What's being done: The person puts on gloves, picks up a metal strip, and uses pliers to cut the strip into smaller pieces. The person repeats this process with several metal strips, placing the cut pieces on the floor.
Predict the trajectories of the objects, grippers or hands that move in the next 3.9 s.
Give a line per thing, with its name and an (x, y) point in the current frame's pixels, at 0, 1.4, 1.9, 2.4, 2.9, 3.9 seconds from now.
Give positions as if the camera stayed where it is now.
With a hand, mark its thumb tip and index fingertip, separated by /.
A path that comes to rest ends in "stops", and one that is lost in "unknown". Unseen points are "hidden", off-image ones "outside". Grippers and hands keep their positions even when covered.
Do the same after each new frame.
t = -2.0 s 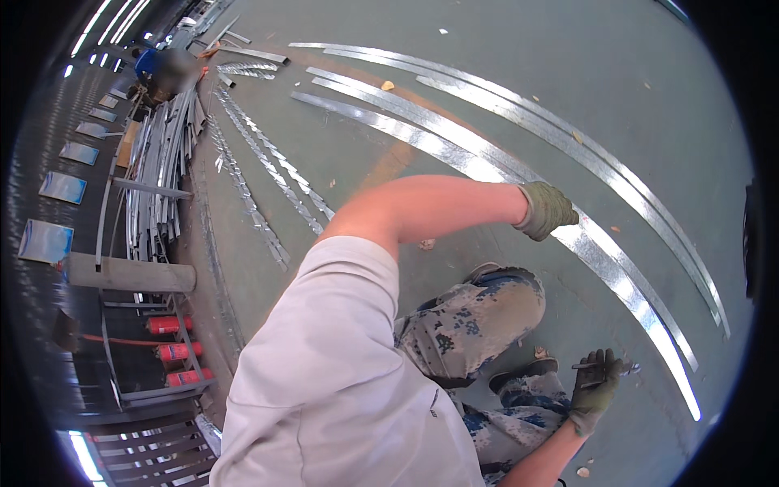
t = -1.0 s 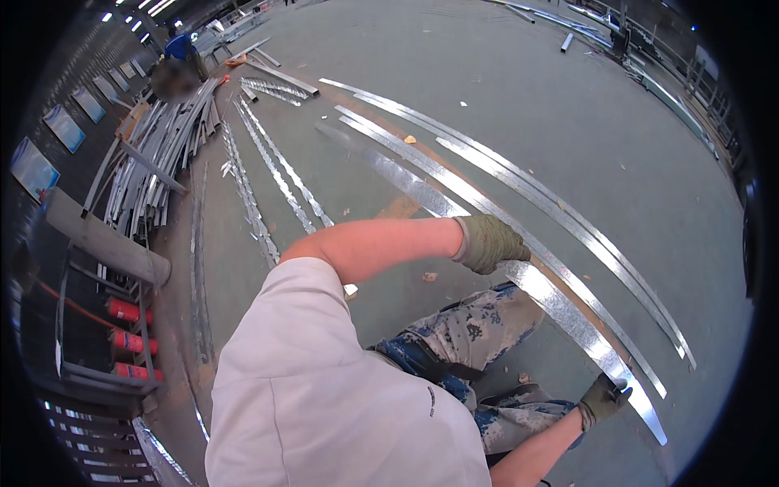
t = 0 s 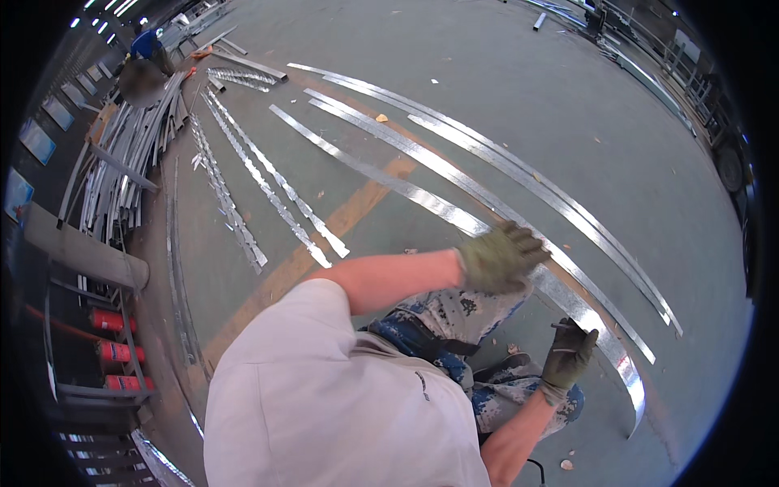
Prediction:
long shiny metal strip: (477, 228) (481, 218) (446, 204) (431, 205) (441, 212) (444, 210)
dark cutting pliers: (570, 329) hidden hidden (631, 339) (623, 343) (614, 346)
left hand: (525, 284)/(546, 251) (510, 263)/(528, 254) (478, 241)/(487, 234) (473, 243)/(484, 221) (483, 246)/(492, 230) (482, 248)/(491, 232)
right hand: (597, 339)/(589, 324) (613, 386)/(612, 370) (611, 362)/(614, 348) (619, 339)/(617, 326) (612, 345)/(616, 329) (602, 349)/(602, 331)

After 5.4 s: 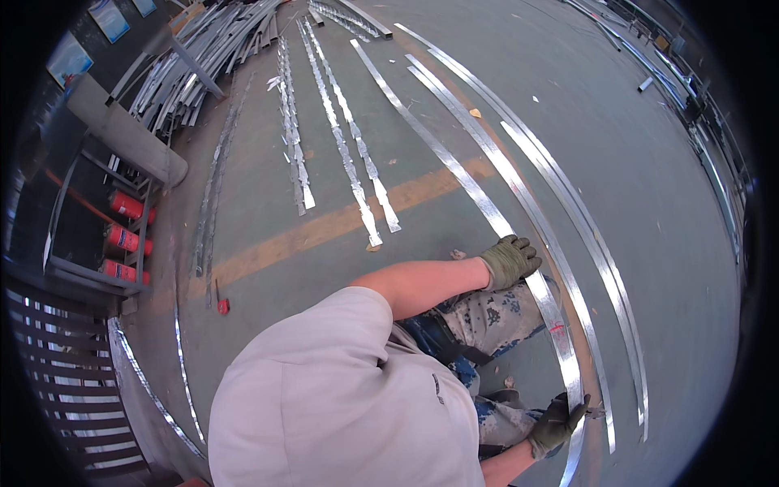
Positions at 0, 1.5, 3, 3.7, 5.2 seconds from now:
left hand: (516, 280)/(535, 262) (517, 273)/(533, 261) (512, 280)/(534, 261) (514, 279)/(536, 261) (260, 303)/(240, 299)
right hand: (582, 409)/(586, 392) (581, 411)/(585, 395) (578, 409)/(587, 394) (582, 407)/(588, 392) (592, 397)/(598, 395)

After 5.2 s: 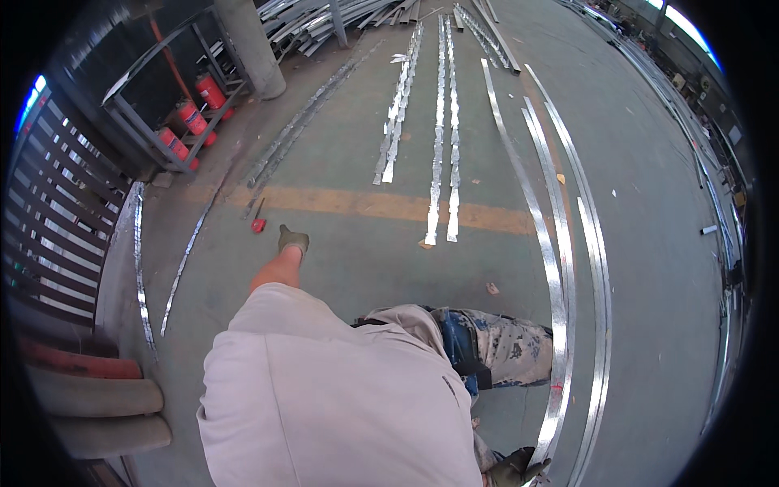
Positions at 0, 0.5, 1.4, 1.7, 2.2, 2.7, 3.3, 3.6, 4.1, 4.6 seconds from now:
long shiny metal strip: (556, 292) (555, 295) (555, 301) (556, 304) (561, 320) (552, 323) stops
left hand: (297, 240)/(278, 227) (332, 207)/(314, 191) (431, 244)/(435, 220) (445, 255)/(451, 233) (498, 280)/(520, 259) (523, 301)/(546, 301) (523, 304)/(547, 300) (525, 310)/(548, 305) (524, 314)/(547, 305) (524, 317)/(550, 307)
right hand: (547, 465)/(552, 466) (539, 466)/(547, 460) (531, 467)/(543, 457) (527, 467)/(538, 459) (530, 470)/(539, 459) (530, 470)/(538, 460) (528, 471)/(537, 462) (524, 470)/(535, 462) stops

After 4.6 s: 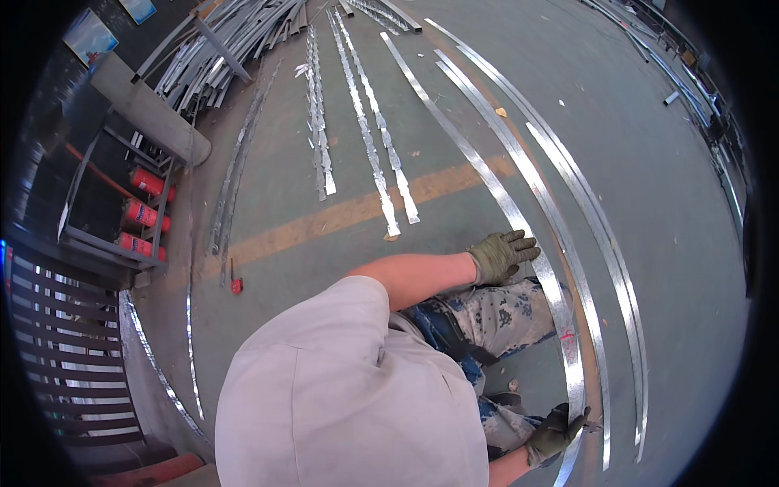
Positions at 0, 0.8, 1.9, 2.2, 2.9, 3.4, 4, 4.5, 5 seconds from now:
long shiny metal strip: (542, 264) (546, 253) (557, 258) (548, 261) (551, 269) (457, 91) stops
dark cutting pliers: (589, 425) (617, 421) (612, 403) (607, 402) (603, 398) (526, 396) (537, 363) (609, 228) (568, 166)
left hand: (512, 270)/(534, 250) (518, 265)/(537, 245) (565, 309)/(580, 299) (564, 323)/(577, 314) (555, 315)/(567, 307) (549, 301)/(559, 295) (496, 292)/(489, 285) (404, 272)/(397, 273) (399, 380)/(403, 383)
right hand: (572, 415)/(586, 405) (609, 416)/(615, 404) (610, 396)/(614, 383) (605, 395)/(606, 383) (602, 388)/(602, 382) (519, 388)/(517, 391) (535, 381)/(536, 387) (610, 252)/(611, 258) (577, 187)/(580, 193)

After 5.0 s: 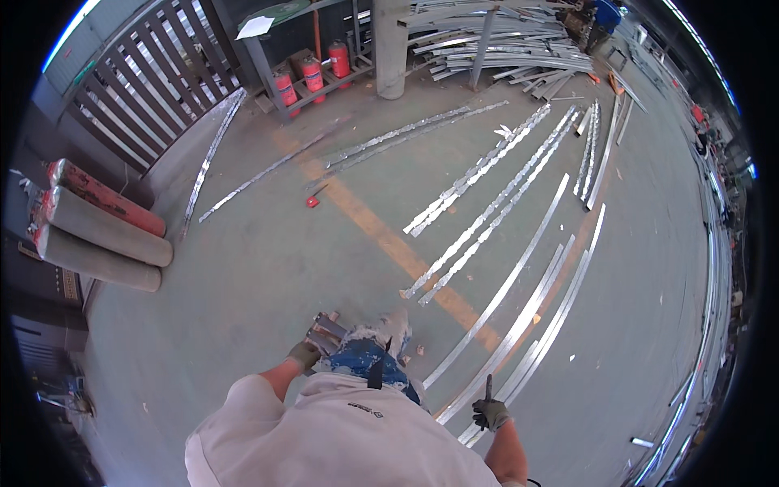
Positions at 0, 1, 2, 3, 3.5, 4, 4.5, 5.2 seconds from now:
dark cutting pliers: (488, 392) (484, 270) (483, 150) (474, 149) (469, 141) (462, 137) (438, 136) (409, 122)
left hand: (319, 354)/(318, 355) (286, 212)/(286, 214) (406, 42)/(392, 26) (412, 42)/(402, 30) (403, 52)/(394, 43) (348, 127)/(345, 132) (305, 174)/(301, 186) (269, 176)/(266, 187)
right hand: (475, 402)/(474, 405) (471, 280)/(471, 286) (475, 155)/(476, 160) (466, 152)/(467, 158) (462, 145)/(462, 151) (453, 144)/(457, 150) (431, 145)/(435, 149) (401, 130)/(405, 134)

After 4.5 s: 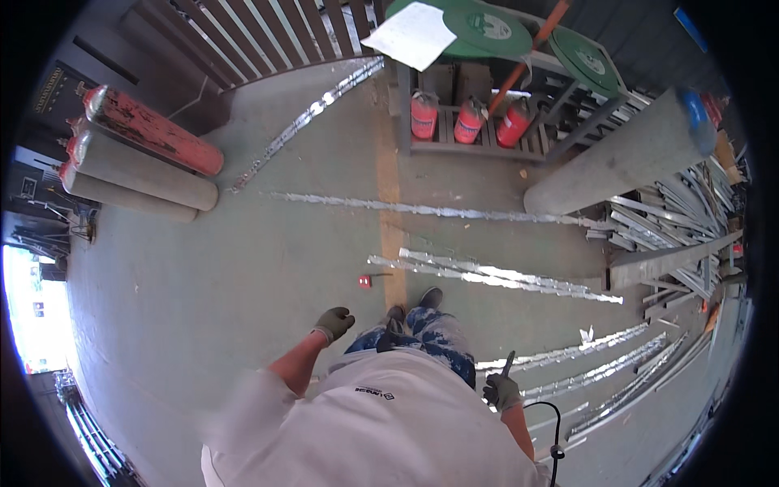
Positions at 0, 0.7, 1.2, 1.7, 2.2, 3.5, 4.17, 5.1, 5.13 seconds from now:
dark cutting pliers: (506, 369) (499, 335) (425, 350) (385, 356) (387, 353) (389, 364) (383, 354) stops
left hand: (354, 317)/(347, 312) (320, 280)/(315, 278) (306, 198)/(304, 203) (317, 187)/(318, 192) (317, 190)/(317, 194) (332, 188)/(335, 190) (330, 181)/(333, 174) (336, 184)/(339, 180) (336, 184)/(339, 181)
right hand: (490, 376)/(490, 377) (483, 339)/(484, 342) (408, 346)/(410, 353) (368, 347)/(367, 352) (370, 343)/(368, 348) (371, 354)/(367, 356) (370, 344)/(366, 347) stops

